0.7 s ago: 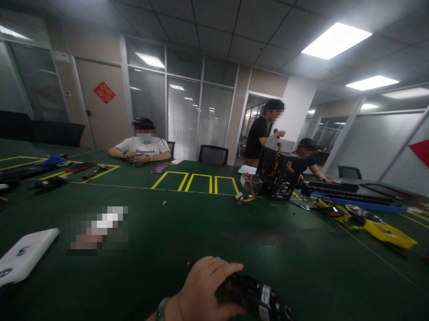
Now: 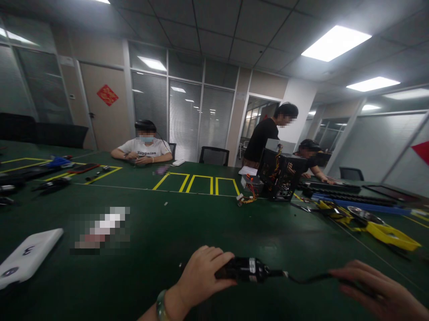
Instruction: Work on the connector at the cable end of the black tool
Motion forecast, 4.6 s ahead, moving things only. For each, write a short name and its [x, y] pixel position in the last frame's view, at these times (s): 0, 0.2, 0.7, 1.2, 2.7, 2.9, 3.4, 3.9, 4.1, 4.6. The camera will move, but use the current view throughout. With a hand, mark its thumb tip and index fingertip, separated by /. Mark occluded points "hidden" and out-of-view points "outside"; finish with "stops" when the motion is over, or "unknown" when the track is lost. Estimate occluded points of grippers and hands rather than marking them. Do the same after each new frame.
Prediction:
black electric screwdriver with cable: [225, 268] [216, 256] [193, 244] [190, 242] [193, 244] [193, 243] [190, 250] stops
left hand: [236, 286]/[233, 258] [223, 268]/[223, 249] [204, 251]/[204, 238] [200, 249]/[202, 237] [216, 254]/[218, 237] [222, 249]/[225, 238] [223, 252]/[224, 252] [220, 254]/[225, 253] [221, 254]/[226, 253] [224, 252]/[225, 250]
right hand: [331, 284]/[323, 270] [304, 262]/[298, 257] [259, 245]/[258, 247] [245, 251]/[243, 254] [230, 254]/[232, 253] [230, 254]/[232, 255] [229, 259]/[230, 260] [233, 270]/[230, 263] [231, 260]/[229, 258] [232, 255]/[231, 254]

